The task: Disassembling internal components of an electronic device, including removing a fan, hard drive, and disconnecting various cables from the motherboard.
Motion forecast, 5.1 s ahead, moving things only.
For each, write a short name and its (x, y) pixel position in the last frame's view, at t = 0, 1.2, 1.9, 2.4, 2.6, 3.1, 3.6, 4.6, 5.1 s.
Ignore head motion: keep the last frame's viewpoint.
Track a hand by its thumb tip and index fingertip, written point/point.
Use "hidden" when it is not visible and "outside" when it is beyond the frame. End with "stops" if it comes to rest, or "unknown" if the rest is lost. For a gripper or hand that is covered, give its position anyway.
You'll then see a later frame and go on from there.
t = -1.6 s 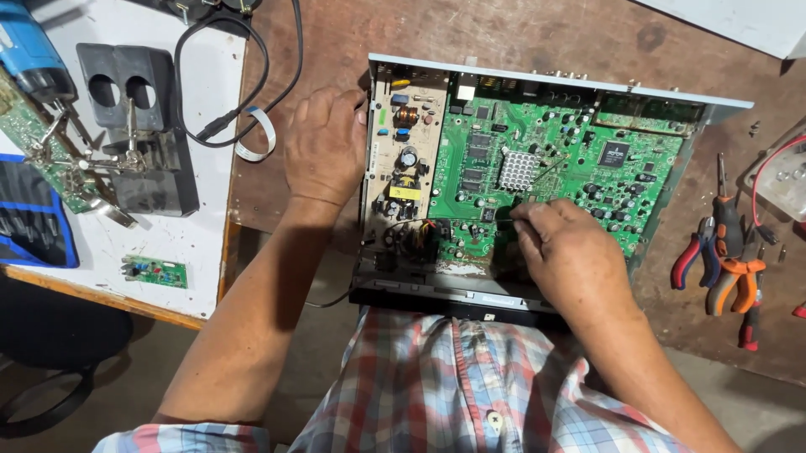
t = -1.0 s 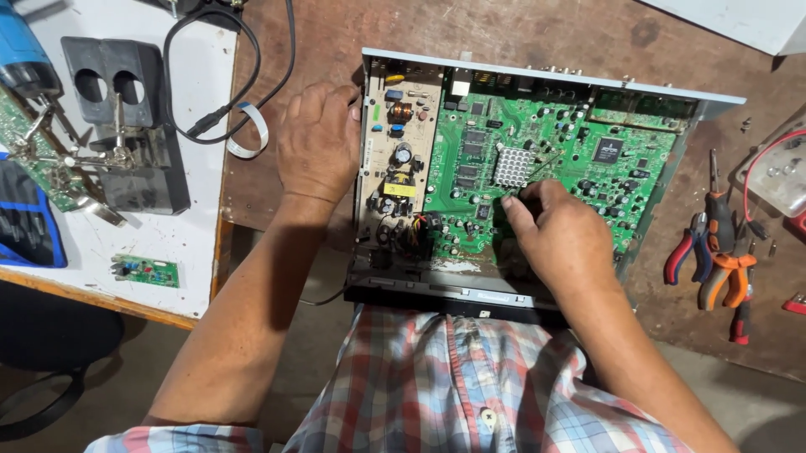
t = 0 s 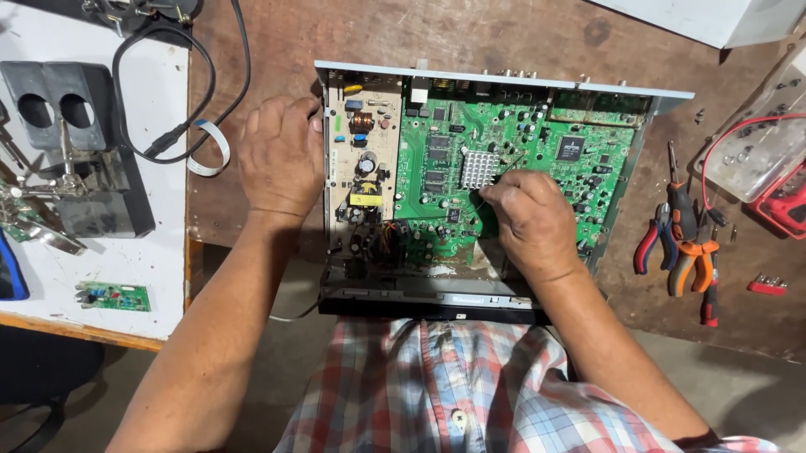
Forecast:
left hand: (317, 121)/(314, 107) (315, 120)/(313, 106) (320, 120)/(318, 103) (319, 120)/(316, 101) (318, 117)/(314, 104) (320, 123)/(315, 102) (312, 119)/(310, 102) (387, 265)/(390, 248) (397, 251)/(416, 207)
right hand: (493, 189)/(486, 194) (509, 203)/(525, 195) (441, 257)/(444, 227) (437, 217)/(438, 206) (407, 222)/(414, 219) (416, 298)/(429, 282) (420, 280)/(442, 284) (427, 258)/(443, 253) (427, 255)/(442, 248)

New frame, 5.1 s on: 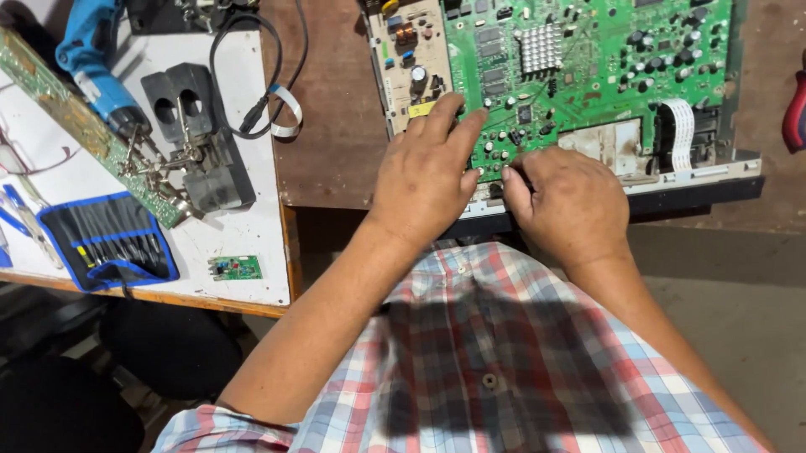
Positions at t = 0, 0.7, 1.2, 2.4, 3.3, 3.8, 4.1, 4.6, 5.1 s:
multicolored power wires with black connector: hidden hidden (455, 148) (471, 142) (413, 161) (407, 160) (406, 159) (431, 168) (456, 175)
gray cable with black plug: (395, 252) (395, 252) (395, 252) (395, 252) (467, 261) (472, 254) (478, 251) (473, 256) (481, 253)
left hand: (472, 177)/(481, 115) (468, 186)/(464, 136) (441, 166)/(441, 150) (452, 177)/(468, 151) (428, 174)/(415, 166) (427, 171)/(401, 163) (426, 169)/(399, 163) (462, 180)/(388, 129) (370, 125)/(345, 105)

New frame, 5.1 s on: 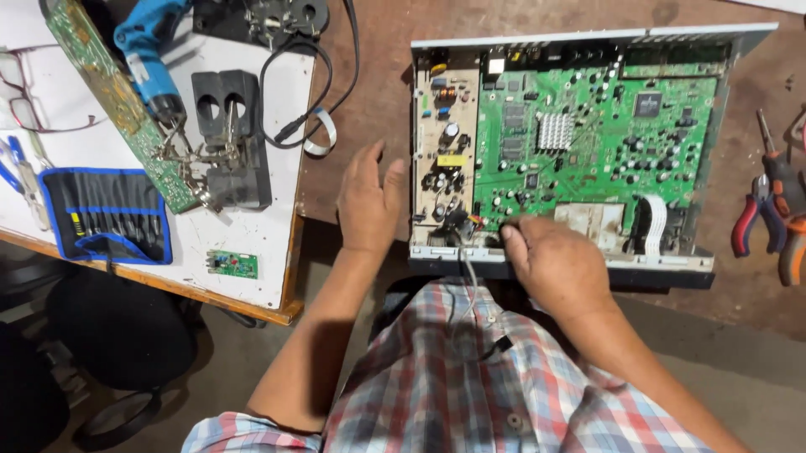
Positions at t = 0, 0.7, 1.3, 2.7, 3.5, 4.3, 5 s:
left hand: (399, 163)/(378, 140) (417, 156)/(408, 130) (421, 153)/(410, 126) (413, 147)/(406, 121) (416, 145)/(410, 123) (414, 147)/(406, 124) (416, 147)/(403, 126)
right hand: (501, 235)/(520, 237) (524, 207)/(519, 180) (505, 146)/(502, 142) (549, 224)/(543, 225) (572, 222)/(563, 233) (763, 251)/(749, 245) outside

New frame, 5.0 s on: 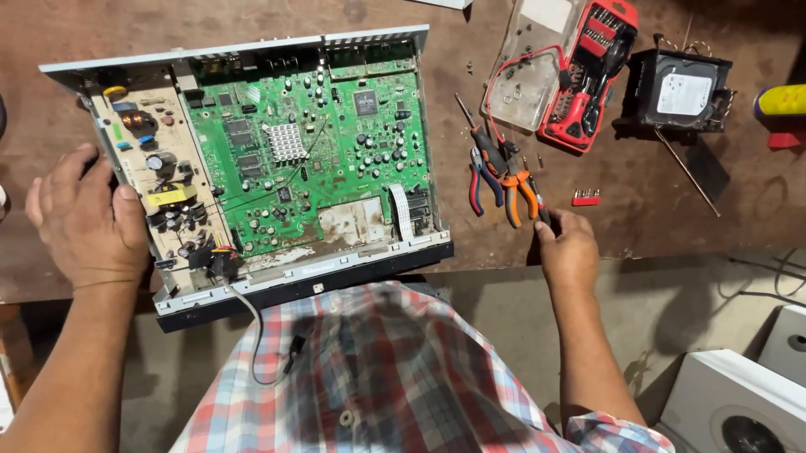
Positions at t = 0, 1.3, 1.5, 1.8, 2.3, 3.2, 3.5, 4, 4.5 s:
red and black bit screwdriver: (542, 211) (469, 262) (411, 268) (407, 265) (427, 336) (582, 255) (575, 259) (586, 252) (592, 245)
metal screwdriver bit: hidden (433, 232) (359, 246) (355, 246) (339, 357) hidden hidden hidden hidden
left hand: (124, 188)/(114, 161) (135, 189)/(117, 159) (125, 187)/(115, 157) (115, 188)/(112, 155) (339, 389)/(324, 350) (521, 208)/(519, 209) (506, 193)/(508, 173) (506, 153)/(502, 159) (521, 145)/(512, 143)
right hand: (541, 224)/(551, 213) (483, 279)/(476, 272) (424, 286)/(421, 269) (418, 282)/(418, 266) (445, 341)/(427, 336) (596, 261)/(586, 266) (589, 264)/(576, 270) (600, 257)/(586, 253) (610, 252)/(595, 247)

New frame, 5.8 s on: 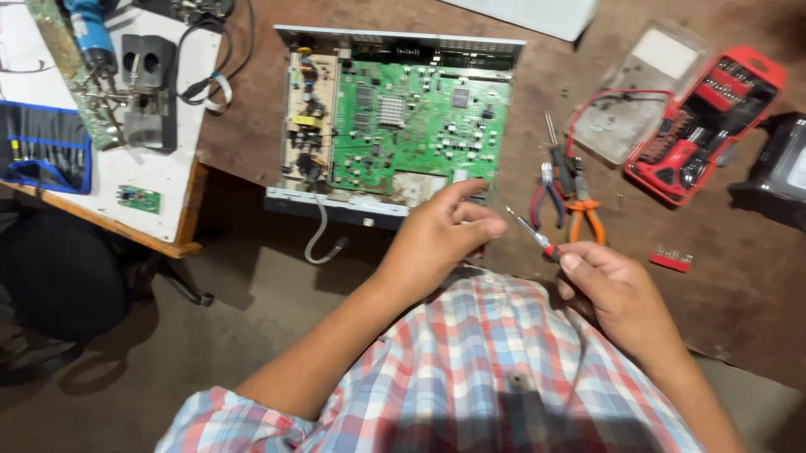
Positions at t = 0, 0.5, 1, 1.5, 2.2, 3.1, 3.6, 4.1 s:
red and black bit screwdriver: (552, 250) (412, 207) (398, 203) (399, 204) (395, 203) (392, 198) (397, 201) hidden
metal screwdriver bit: (511, 213) (437, 200) (379, 190) (381, 192) (379, 190) (377, 189) (386, 192) hidden
left hand: (502, 224)/(488, 184) (269, 185)/(277, 177) (275, 190)/(285, 183) (268, 188)/(281, 184) (265, 185)/(281, 181) stops
right hand: (565, 258)/(551, 262) (412, 215)/(425, 207) (392, 213)/(411, 214) (395, 213)/(412, 216) (394, 210)/(410, 214) (392, 210)/(405, 202) (401, 211)/(417, 217) (396, 198)/(414, 200)

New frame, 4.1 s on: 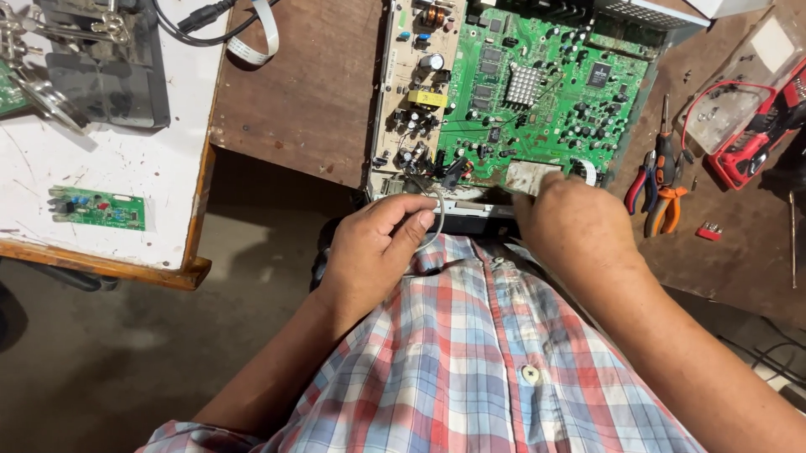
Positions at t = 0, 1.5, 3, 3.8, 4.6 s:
red and black bit screwdriver: hidden (520, 193) (554, 196) (650, 249) (663, 262)
metal screwdriver bit: hidden (500, 185) (516, 181) (627, 226) (661, 233)
left hand: (426, 211)/(433, 202) (418, 210)/(426, 200) (504, 206)/(510, 187) (502, 179)/(498, 178) (664, 188)/(658, 186)
right hand: (534, 203)/(554, 205) (540, 203)/(549, 193) (557, 215)/(562, 202) (653, 264)/(645, 246) (665, 273)/(659, 260)

